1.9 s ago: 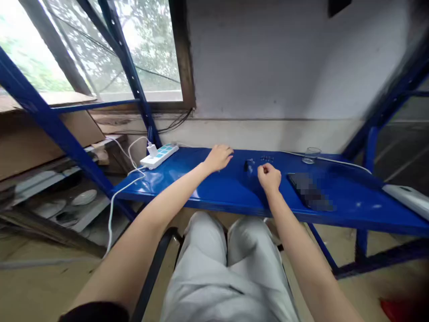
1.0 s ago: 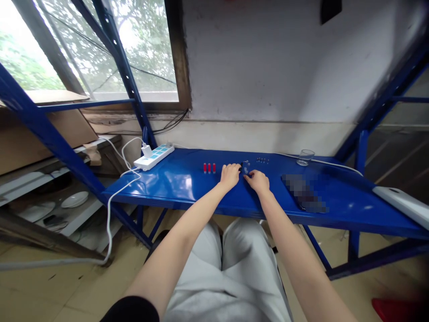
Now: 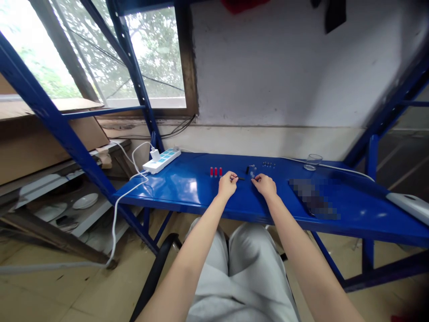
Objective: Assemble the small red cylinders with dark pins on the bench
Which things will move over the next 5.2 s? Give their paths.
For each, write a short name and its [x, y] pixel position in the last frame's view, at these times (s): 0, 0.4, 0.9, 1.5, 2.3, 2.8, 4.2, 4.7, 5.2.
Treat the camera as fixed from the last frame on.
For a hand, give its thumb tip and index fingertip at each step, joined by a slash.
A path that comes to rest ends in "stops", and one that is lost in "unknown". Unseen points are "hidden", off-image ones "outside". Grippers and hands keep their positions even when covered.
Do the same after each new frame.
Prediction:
small dark cylinder with bluish tip: [242, 178] [242, 178] [242, 177] [244, 176] [244, 178] [243, 179] [228, 177] hidden hidden
left hand: [236, 178]/[237, 177] [236, 178]/[236, 177] [234, 177]/[235, 176] [239, 177]/[239, 175] [241, 179]/[242, 177] [241, 180]/[241, 178] [213, 169]/[219, 171] [217, 169]/[222, 173] [219, 169]/[224, 173]
right hand: [253, 179]/[255, 180] [251, 177]/[254, 177] [253, 181]/[254, 182] [253, 180]/[252, 181] [250, 180]/[250, 182] [247, 181]/[248, 183] [230, 178]/[231, 176] [254, 176]/[259, 174] [244, 174]/[246, 175]

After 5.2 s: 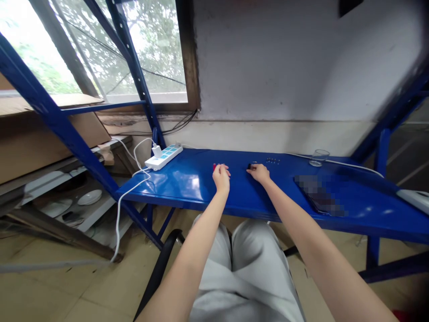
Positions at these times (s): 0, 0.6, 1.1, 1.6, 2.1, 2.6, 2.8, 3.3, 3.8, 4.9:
small dark cylinder with bluish tip: [249, 166] [244, 173] [243, 172] [243, 170] [245, 173] [242, 169] [239, 166] [232, 169] stops
left hand: [222, 165]/[228, 169] [242, 175]/[245, 167] [236, 171]/[238, 168] [236, 171]/[237, 168] [241, 174]/[242, 172] [237, 169]/[237, 168] [218, 165]/[222, 165] [216, 167]/[220, 166] [217, 166]/[220, 166] [242, 177]/[244, 182]
right hand: [248, 170]/[249, 171] [245, 175]/[244, 175] [247, 175]/[246, 175] [250, 174]/[249, 174] [246, 175]/[245, 169] [243, 171]/[243, 169] [236, 171]/[238, 171] [232, 174]/[233, 173] [233, 175]/[236, 172] [247, 181]/[244, 178]

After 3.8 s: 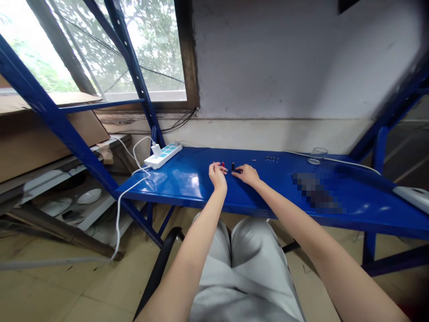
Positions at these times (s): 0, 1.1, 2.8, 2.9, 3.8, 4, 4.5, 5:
small dark cylinder with bluish tip: [233, 166] [233, 166] [233, 168] [236, 169] [244, 170] stops
left hand: [216, 164]/[220, 164] [241, 175]/[243, 180] unknown
right hand: [232, 173]/[235, 170] [246, 179]/[243, 176] [233, 171]/[233, 171] [236, 171]/[235, 169] [250, 162]/[246, 173] stops

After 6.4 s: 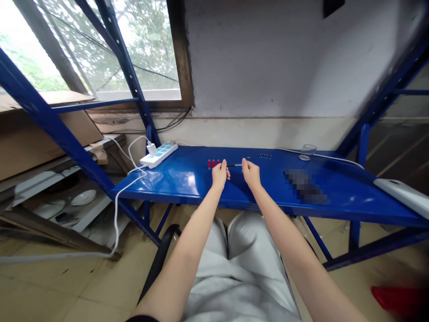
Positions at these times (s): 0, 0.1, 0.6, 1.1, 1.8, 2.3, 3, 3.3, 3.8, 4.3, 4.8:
small dark cylinder with bluish tip: [235, 165] [238, 163] [236, 165] [236, 166] [248, 161] stops
small dark cylinder with bluish tip: hidden hidden hidden hidden hidden hidden hidden hidden [223, 168] [224, 170] [235, 165]
left hand: [226, 160]/[228, 170] [227, 160]/[229, 168] [236, 164]/[236, 165] [234, 164]/[237, 165] [230, 168]/[234, 166] [231, 168]/[234, 167] [220, 164]/[222, 163] [213, 163]/[214, 163] [211, 164]/[212, 163] [211, 162]/[213, 161] [233, 164]/[234, 162]
right hand: [244, 160]/[244, 172] [250, 158]/[248, 170] [238, 166]/[239, 169] [234, 171]/[235, 172] [247, 162]/[249, 163] [245, 162]/[247, 163] [250, 165]/[250, 162] [245, 163]/[243, 161] [224, 171]/[218, 167] [229, 170]/[228, 169] [239, 166]/[237, 165]

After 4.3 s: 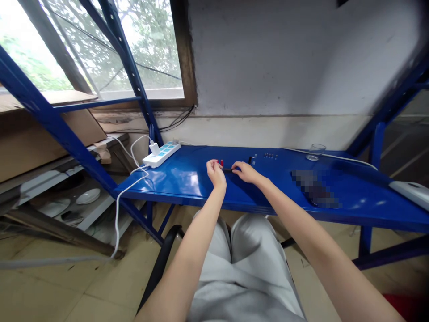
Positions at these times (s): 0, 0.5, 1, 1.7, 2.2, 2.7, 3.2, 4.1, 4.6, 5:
small dark cylinder with bluish tip: [228, 170] [240, 165] [240, 168] [238, 168] [242, 166] [243, 166] [240, 167] [238, 168] [237, 167] [242, 167]
left hand: [215, 162]/[217, 161] [238, 165]/[239, 163] [236, 163]/[237, 165] [233, 162]/[234, 172] [238, 165]/[239, 163] [238, 164]/[239, 164] [234, 163]/[236, 171] [232, 161]/[232, 173] [232, 161]/[232, 170] [236, 163]/[239, 164]
right hand: [233, 170]/[232, 170] [244, 167]/[241, 165] [244, 167]/[241, 166] [243, 167]/[241, 169] [247, 164]/[246, 167] [248, 163]/[248, 170] [246, 164]/[246, 172] [244, 166]/[244, 172] [243, 167]/[242, 168] [246, 165]/[244, 168]

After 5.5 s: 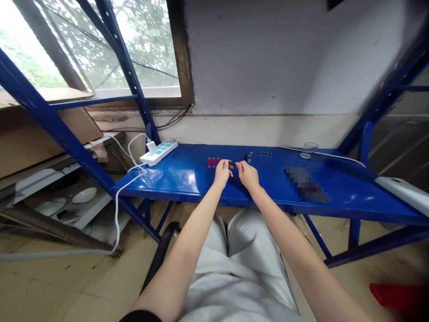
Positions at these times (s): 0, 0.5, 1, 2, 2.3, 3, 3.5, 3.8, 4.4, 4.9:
small dark cylinder with bluish tip: [233, 165] [232, 165] [233, 162] [234, 167] [238, 164] [246, 160] stops
left hand: [228, 160]/[232, 162] [225, 160]/[230, 161] [220, 159]/[224, 160] [231, 166]/[234, 164] [227, 165]/[229, 161] [228, 166]/[229, 162] [228, 166]/[230, 163] [228, 166]/[230, 163] [206, 158]/[206, 152] [220, 168]/[219, 156]
right hand: [237, 164]/[236, 168] [236, 166]/[235, 166] [240, 165]/[238, 162] [233, 171]/[233, 170] [236, 167]/[238, 168] [245, 164]/[247, 164] [248, 165]/[249, 164] [249, 164]/[251, 164] [250, 166]/[252, 166] [232, 163]/[233, 168]

